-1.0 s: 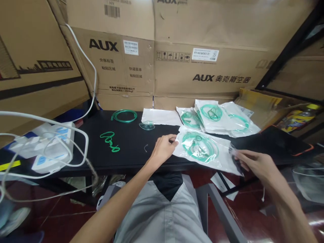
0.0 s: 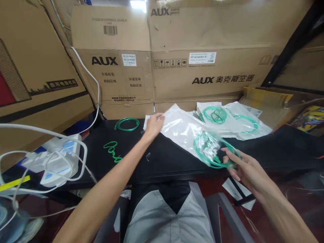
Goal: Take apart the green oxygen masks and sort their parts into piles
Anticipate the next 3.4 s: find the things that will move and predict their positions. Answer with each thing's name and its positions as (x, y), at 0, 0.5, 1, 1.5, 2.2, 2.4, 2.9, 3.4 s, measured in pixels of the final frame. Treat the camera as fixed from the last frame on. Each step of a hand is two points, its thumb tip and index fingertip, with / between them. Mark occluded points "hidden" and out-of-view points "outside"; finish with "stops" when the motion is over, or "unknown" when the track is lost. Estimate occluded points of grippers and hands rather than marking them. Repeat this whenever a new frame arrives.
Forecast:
white and clear plastic pouch: (185, 132) (164, 121) stops
coiled green tubing: (217, 151) (211, 158) (184, 153) (180, 155) (180, 158) (180, 159) stops
clear green oxygen mask: (204, 140) (206, 144) (177, 137) (177, 136) (171, 139) (172, 139) (169, 139) (169, 141)
green elastic strap: (212, 153) (206, 159) (178, 151) (179, 147) (178, 152) (178, 152) (179, 158) (179, 160)
small metal nose clip: hidden hidden (170, 138) (171, 136) (167, 140) (167, 140) (165, 143) hidden
left hand: (167, 116)/(165, 116) (153, 114)/(150, 110) (169, 123)/(167, 120) (171, 130)/(172, 130) (135, 149)/(135, 153) (126, 149)/(126, 150) (160, 139)/(160, 137) (176, 147)/(177, 152)
right hand: (225, 152)/(222, 151) (221, 155)/(216, 152) (191, 146)/(189, 143) (184, 143)/(183, 146) (185, 147)/(181, 144) (188, 148)/(181, 145) (182, 147)/(178, 146) (180, 150)/(178, 155)

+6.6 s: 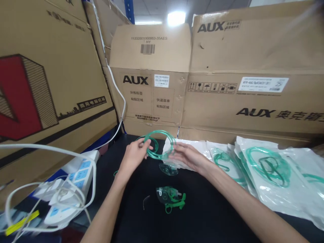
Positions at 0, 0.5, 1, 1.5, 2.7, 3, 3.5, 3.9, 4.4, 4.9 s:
coiled green tubing: (159, 144) (147, 146) stops
clear green oxygen mask: (167, 194) (167, 194) (167, 194) (168, 200) (190, 222) (199, 216) (205, 220) (242, 217) (213, 226) (209, 238)
green elastic strap: (176, 203) (176, 203) (176, 203) (171, 209) outside (187, 237) outside (206, 213) (196, 233) outside
small metal nose clip: (159, 192) (159, 192) (159, 192) (161, 193) (185, 212) hidden hidden hidden hidden hidden
left hand: (151, 142)/(150, 143) (184, 125)/(189, 124) unknown
right hand: (172, 144)/(170, 144) outside/(114, 220) (187, 155)/(177, 145) (171, 196)/(170, 184) (199, 226)/(190, 202) (198, 217)/(194, 199) (199, 222)/(200, 206) (237, 207)/(234, 194) (211, 230)/(207, 213) outside/(203, 223)

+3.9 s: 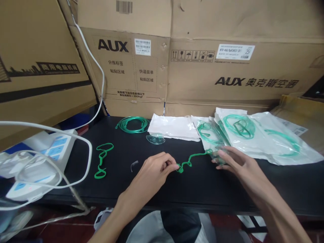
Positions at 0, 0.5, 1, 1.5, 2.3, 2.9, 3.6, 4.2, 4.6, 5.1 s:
clear green oxygen mask: (219, 157) (195, 164) (191, 170) (198, 161) (195, 176) (210, 202) (156, 159) (181, 169) (183, 167) (183, 164)
green elastic strap: (189, 161) (180, 175) (182, 193) (181, 195) (175, 156) (191, 210) (133, 156) (115, 153) (103, 158) (103, 158)
left hand: (178, 164)/(177, 168) (183, 166)/(184, 167) (181, 163)/(177, 162) (183, 164)/(183, 159) (167, 144)/(162, 136) (200, 197)/(211, 183) (127, 158)/(130, 167) (101, 169)/(113, 148) (174, 160)/(172, 172) (179, 157)/(178, 172)
right hand: (215, 151)/(214, 148) (193, 170)/(191, 162) (191, 177)/(187, 166) (196, 165)/(195, 157) (196, 178)/(187, 172) (222, 201)/(199, 183) (161, 153)/(152, 159) (182, 167)/(177, 166) (180, 170)/(179, 159) (184, 165)/(180, 156)

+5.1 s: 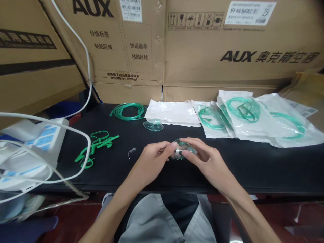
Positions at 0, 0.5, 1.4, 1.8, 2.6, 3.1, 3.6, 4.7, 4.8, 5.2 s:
clear green oxygen mask: (183, 151) (185, 152) (186, 153) (184, 155) (188, 159) (190, 158) (192, 159) (189, 151) (185, 148) (174, 126)
small metal nose clip: (178, 153) (178, 152) (184, 146) (182, 148) (184, 151) (182, 155) (181, 156) (130, 153) stops
left hand: (178, 143)/(177, 158) (178, 154)/(181, 142) (184, 151)/(183, 150) (182, 152)/(184, 154) (184, 158)/(185, 150) (186, 165)/(186, 152) (185, 164)/(186, 153) (136, 151)/(139, 140) (143, 140)/(145, 130) (154, 129)/(157, 122)
right hand: (183, 151)/(179, 142) (183, 152)/(182, 143) (184, 149)/(184, 145) (183, 151)/(181, 144) (187, 152)/(181, 147) (187, 162)/(185, 152) (186, 161)/(185, 156) (186, 154)/(185, 148) (182, 152)/(181, 144) (171, 131)/(171, 123)

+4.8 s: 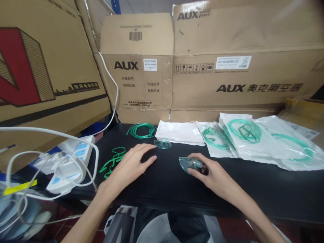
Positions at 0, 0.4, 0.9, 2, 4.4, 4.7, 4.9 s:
clear green oxygen mask: (190, 165) (181, 144) (170, 146) (157, 142) (165, 144) stops
clear green oxygen mask: (163, 144) (167, 146) (168, 149) (156, 145) (164, 145) stops
left hand: (155, 156)/(157, 147) (164, 147)/(167, 140) (164, 149)/(167, 140) (162, 130)/(163, 125) unknown
right hand: (188, 168)/(187, 161) (178, 148)/(178, 141) (170, 150)/(166, 142) (160, 145)/(156, 141) (232, 166)/(230, 148) unknown

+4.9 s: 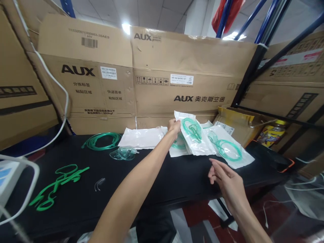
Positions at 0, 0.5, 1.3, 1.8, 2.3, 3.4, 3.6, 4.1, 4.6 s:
white and clear plastic pouch: (194, 134) (189, 143) (164, 139) (144, 137) stops
coiled green tubing: (191, 130) (186, 138) (188, 152) (188, 177) (172, 177) (158, 174) (158, 179) (159, 175) (160, 178)
clear oxygen mask with green strap: (194, 132) (190, 142) (190, 144) (190, 162) (171, 165) (155, 163) (153, 170) (153, 175) (130, 205)
left hand: (181, 118)/(180, 119) (174, 127)/(173, 125) (142, 125)/(140, 127) (141, 136)/(140, 129) (151, 143)/(152, 138) (158, 147)/(162, 164) (163, 158)/(163, 170) (160, 166)/(153, 174) (139, 183)/(139, 180)
right hand: (211, 162)/(208, 160) (198, 151)/(197, 150) (197, 153)/(196, 153) (198, 169)/(194, 172) (179, 170)/(180, 170) (166, 162)/(167, 165) (165, 164)/(165, 169) (164, 169)/(156, 171) (163, 170)/(158, 172)

